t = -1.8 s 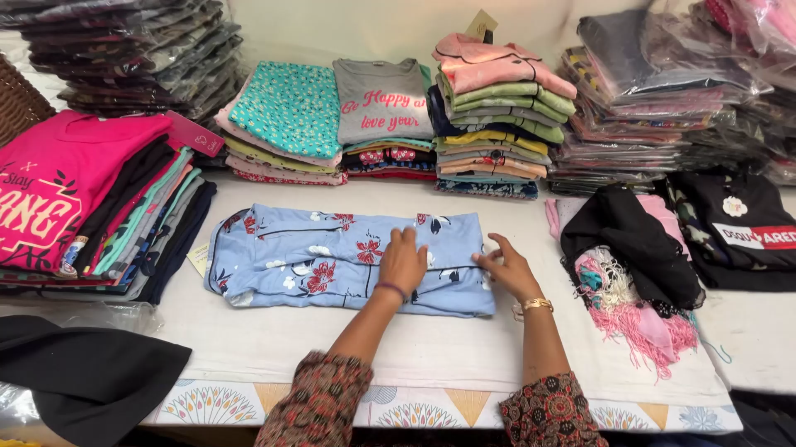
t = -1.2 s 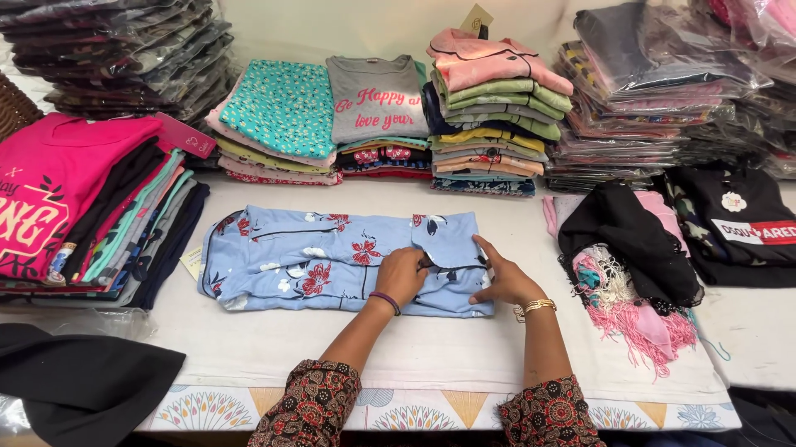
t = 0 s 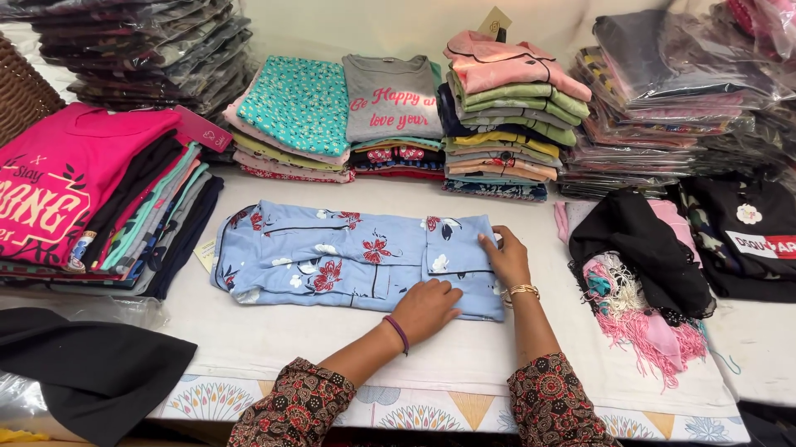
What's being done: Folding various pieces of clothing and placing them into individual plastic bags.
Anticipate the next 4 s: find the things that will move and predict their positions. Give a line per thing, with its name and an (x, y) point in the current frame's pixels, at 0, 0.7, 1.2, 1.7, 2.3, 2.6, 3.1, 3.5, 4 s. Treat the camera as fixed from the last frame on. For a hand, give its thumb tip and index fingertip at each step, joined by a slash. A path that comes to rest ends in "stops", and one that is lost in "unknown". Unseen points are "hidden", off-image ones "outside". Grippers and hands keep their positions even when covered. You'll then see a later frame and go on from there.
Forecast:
light blue floral pajama shirt: (358, 262) (405, 260) (400, 263) (403, 264) (365, 256) (353, 258) (350, 255) stops
left hand: (459, 315)/(455, 300) (502, 294)/(491, 258) (476, 242)/(469, 219) (332, 204)/(321, 182) (416, 226)/(417, 216) (323, 223)/(317, 217) (353, 232)/(337, 205) (372, 240)/(355, 215) (373, 241)/(358, 215)
right hand: (479, 237)/(488, 234) (528, 231)/(540, 216) (495, 242)/(506, 224) (517, 244)/(548, 237) (465, 217)/(467, 190) (444, 243)/(449, 228) (419, 200)/(421, 185) (407, 176)/(395, 185) (411, 193)/(412, 195)

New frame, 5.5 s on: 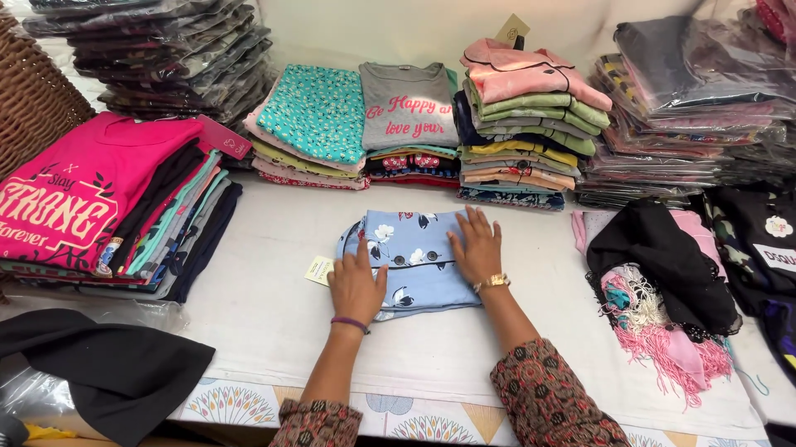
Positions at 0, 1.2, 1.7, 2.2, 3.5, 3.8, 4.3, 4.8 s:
light blue floral pajama shirt: (413, 263) (442, 264) (443, 279) (442, 270) (478, 212) (559, 42) (546, 51) (547, 63)
left hand: (387, 266)/(365, 237) (390, 275)/(396, 251) (400, 223)/(396, 225) (421, 241)/(411, 213) (441, 240)/(440, 188) (500, 91)/outside (505, 63)/(495, 11) (526, 46)/(526, 24)
right hand: (450, 236)/(458, 216) (504, 234)/(479, 227) (484, 221)/(464, 232) (463, 227)/(488, 217) (526, 212)/(544, 177) (614, 36)/outside (587, 38)/(598, 15) (584, 37)/(599, 12)

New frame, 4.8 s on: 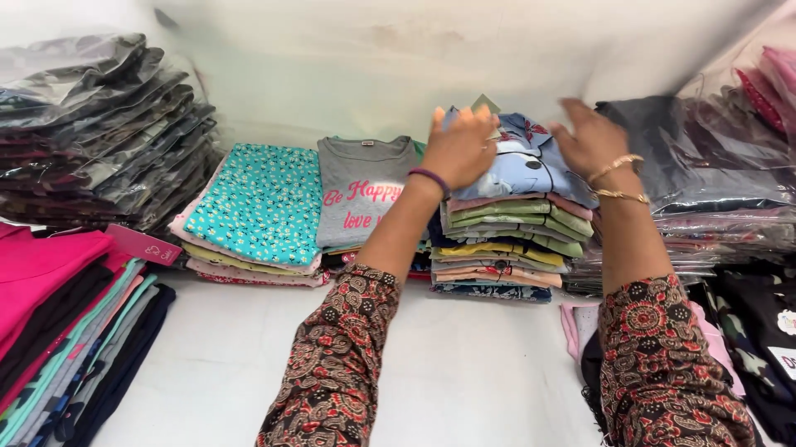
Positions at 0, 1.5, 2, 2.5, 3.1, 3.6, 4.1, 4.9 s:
light blue floral pajama shirt: (516, 159) (502, 151) stops
dark grey shirt with striped collar: hidden outside outside (329, 428) (444, 380) (344, 400) outside (370, 416)
left hand: (491, 142)/(491, 116) outside (311, 403)/(307, 369) outside/(345, 360) (427, 354)/(431, 351) (286, 332)/(295, 320) outside outside
right hand: (557, 127)/(572, 100) (428, 440)/(421, 418) (395, 428)/(392, 381) (514, 339)/(489, 326) (528, 350)/(534, 311) (496, 348)/(502, 325) (763, 310)/outside outside

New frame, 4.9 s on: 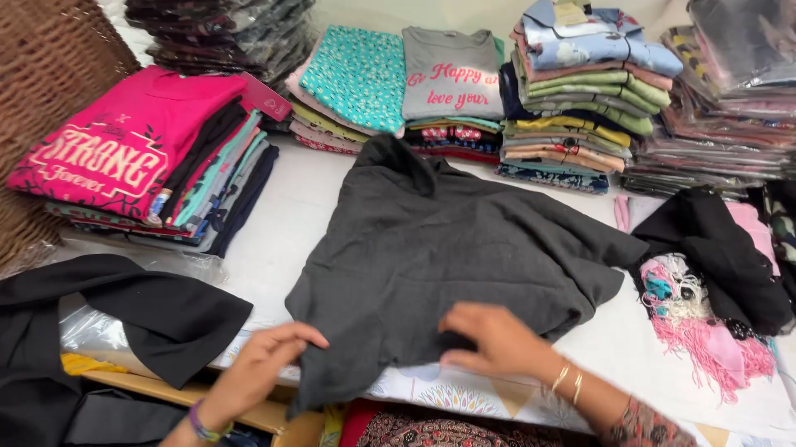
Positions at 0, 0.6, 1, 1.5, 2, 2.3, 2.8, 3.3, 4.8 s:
dark grey shirt with striped collar: (448, 261) (435, 221) (425, 195) (422, 210) (420, 211) (409, 239) (448, 258) (465, 230) (456, 232)
left hand: (300, 346)/(316, 332) (256, 174)/(260, 168) (224, 215)/(226, 207) (281, 286)/(257, 250) (289, 277)/(283, 264) (260, 265)/(267, 262) (262, 195)/(272, 184) (253, 258)/(261, 249) (279, 192)/(280, 199)
right hand: (443, 351)/(444, 321) (651, 241)/(645, 223) (714, 269)/(704, 270) (527, 253)/(526, 238) (517, 256)/(520, 239) (564, 268)/(566, 253) (689, 237)/(675, 212) (739, 321)/(718, 296) (644, 258)/(639, 263)

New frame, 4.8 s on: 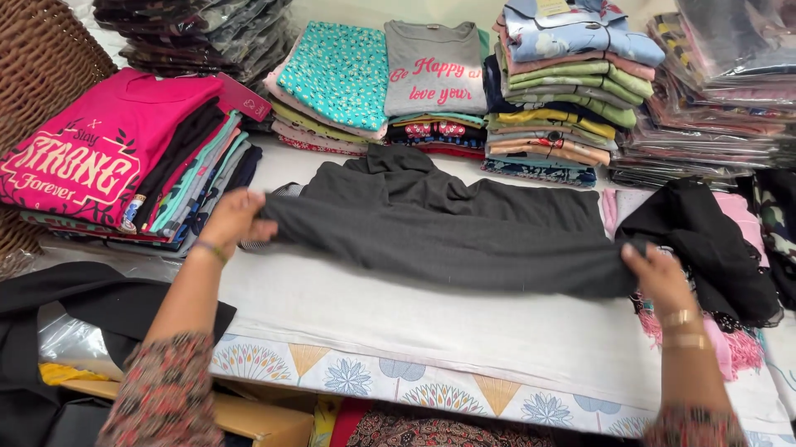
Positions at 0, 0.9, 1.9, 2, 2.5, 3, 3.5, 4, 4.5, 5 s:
dark grey shirt with striped collar: (442, 230) (432, 257) (437, 274) (440, 266) (443, 274) (446, 266) (446, 280) (436, 238) stops
left hand: (264, 195)/(265, 202) (245, 268)/(227, 252) (317, 168)/(308, 167) (311, 169)/(301, 167) (372, 172)/(351, 169) (324, 186)/(315, 178) (323, 194)/(322, 180) (323, 180)/(302, 170) (333, 251)/(334, 232) (295, 167)/(274, 167)
right hand: (628, 249)/(624, 254) (630, 314)/(649, 317) (579, 221)/(590, 215) (584, 214)/(596, 212) (573, 225)/(584, 217) (623, 251)/(619, 239) (621, 261)/(623, 249) (597, 223)/(611, 213) (585, 246)/(580, 238) (577, 195)/(588, 193)

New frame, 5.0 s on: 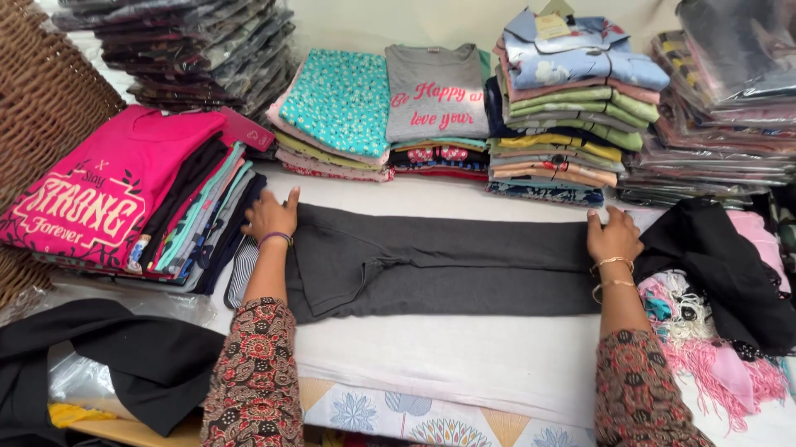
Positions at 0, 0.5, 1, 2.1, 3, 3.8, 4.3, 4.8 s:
dark grey shirt with striped collar: (435, 263) (427, 268) (436, 266) (388, 268) (465, 270) (403, 270) (408, 271) (438, 262)
left hand: (298, 192)/(278, 191) (318, 202)/(302, 208) (369, 210)/(359, 201) (478, 249)/(463, 229) (377, 323)/(389, 321) (382, 267)/(356, 225) (416, 297)/(433, 253) (373, 218)/(388, 220)
right hand: (585, 215)/(596, 212) (564, 220)/(577, 220) (530, 235)/(540, 216) (540, 231)/(539, 226) (599, 283)/(611, 243) (462, 269)/(469, 236) (481, 279)/(510, 234) (493, 239)/(487, 226)

